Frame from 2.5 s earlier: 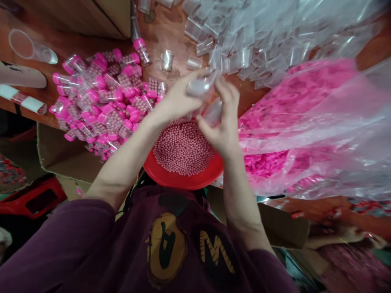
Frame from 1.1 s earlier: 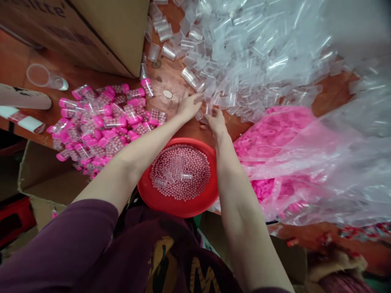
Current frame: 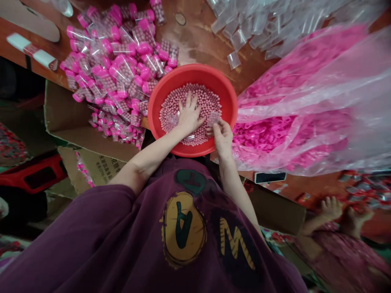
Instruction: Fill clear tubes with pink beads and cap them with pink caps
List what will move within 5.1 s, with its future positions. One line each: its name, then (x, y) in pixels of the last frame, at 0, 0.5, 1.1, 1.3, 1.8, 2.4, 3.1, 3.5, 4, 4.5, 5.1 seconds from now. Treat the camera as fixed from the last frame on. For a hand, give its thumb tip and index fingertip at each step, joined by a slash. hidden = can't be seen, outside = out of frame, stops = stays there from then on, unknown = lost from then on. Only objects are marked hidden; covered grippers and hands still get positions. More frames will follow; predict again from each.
clear tube with pink beads: (213, 120) (204, 114) (199, 113) (192, 108) (204, 112) (207, 120) (200, 128) (198, 127) (197, 129) (206, 126) (214, 129)
left hand: (203, 121)/(204, 109) (202, 117)/(205, 106) (198, 119)/(201, 113) (189, 111)/(193, 109) (204, 117)/(211, 113) (205, 124)/(211, 120) (203, 103)/(203, 130) (204, 106)/(202, 129) (204, 118)/(207, 128) (210, 111)/(215, 120) (219, 130)/(219, 126)
right hand: (213, 122)/(214, 120) (206, 117)/(207, 113) (205, 108)/(204, 107) (206, 114)/(207, 111) (210, 136)/(205, 136) (217, 118)/(211, 110) (203, 131)/(204, 124) (207, 124)/(210, 123) (242, 140)/(241, 140) (234, 135)/(238, 134) (223, 133)/(224, 119)

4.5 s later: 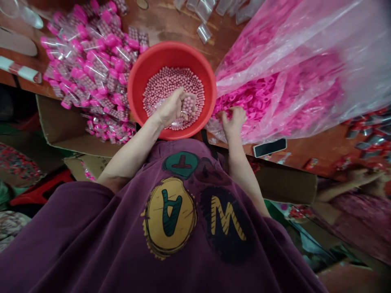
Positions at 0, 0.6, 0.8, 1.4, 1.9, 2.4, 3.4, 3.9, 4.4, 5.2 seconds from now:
pink cap: hidden (202, 94) (198, 95) (201, 103) (198, 98) (198, 101) hidden hidden hidden hidden
clear tube with pink beads: hidden hidden hidden hidden hidden hidden hidden (168, 103) (183, 91) hidden
left hand: (187, 85)/(196, 96) (198, 102)/(198, 98) (199, 100)/(199, 98) (202, 104)/(200, 104) (197, 102)/(198, 99) (200, 104)/(197, 104) unknown
right hand: (223, 110)/(227, 110) (197, 99)/(199, 87) (205, 98)/(199, 90) (203, 106)/(198, 102) (215, 101)/(218, 96) (185, 119)/(193, 94) (188, 112)/(189, 99) (182, 114)/(181, 110) (181, 116)/(180, 111) (190, 105)/(188, 104)

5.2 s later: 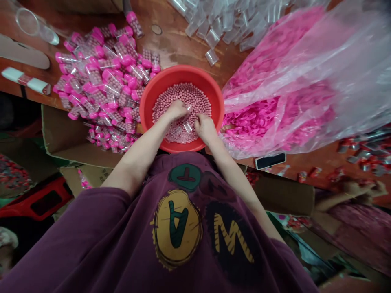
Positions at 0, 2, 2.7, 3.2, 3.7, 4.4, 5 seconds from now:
clear tube with pink beads: hidden (193, 121) (185, 125) (190, 126) (203, 125) (207, 119) (204, 125)
pink cap: hidden hidden hidden hidden (236, 120) (213, 111) (212, 119)
right hand: (196, 120)/(193, 118) (190, 123)/(195, 116) (227, 126)/(223, 125) (226, 121)/(226, 120) (231, 120)/(236, 121) (219, 118)/(214, 109) (217, 127)/(208, 120)

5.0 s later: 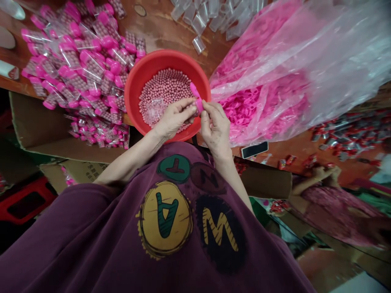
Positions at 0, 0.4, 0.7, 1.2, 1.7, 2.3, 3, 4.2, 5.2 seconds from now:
clear tube with pink beads: (192, 111) (190, 120) (191, 116) (192, 114) (189, 121) hidden hidden hidden hidden
pink cap: (199, 104) (199, 118) (200, 105) (200, 109) (193, 115) hidden hidden hidden hidden
left hand: (200, 104)/(200, 104) (203, 116)/(198, 118) (197, 101)/(198, 109) (200, 117)/(199, 110) (194, 112)/(191, 119) (137, 73)/(145, 71) (167, 104)/(168, 103) unknown
right hand: (203, 111)/(195, 105) (205, 96)/(194, 93) (185, 126)/(195, 96) (186, 123)/(196, 101) (182, 121)/(189, 111) (180, 114)/(178, 110) (170, 112)/(169, 112) (180, 115)/(175, 112) (188, 108)/(184, 109)

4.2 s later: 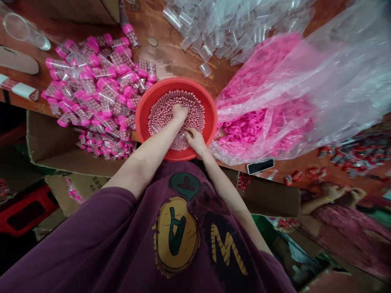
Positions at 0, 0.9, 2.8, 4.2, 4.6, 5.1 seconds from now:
clear tube with pink beads: hidden (181, 125) (200, 125) (192, 126) (194, 128) (195, 131)
right hand: (185, 133)/(181, 130) (194, 126)/(189, 126) unknown

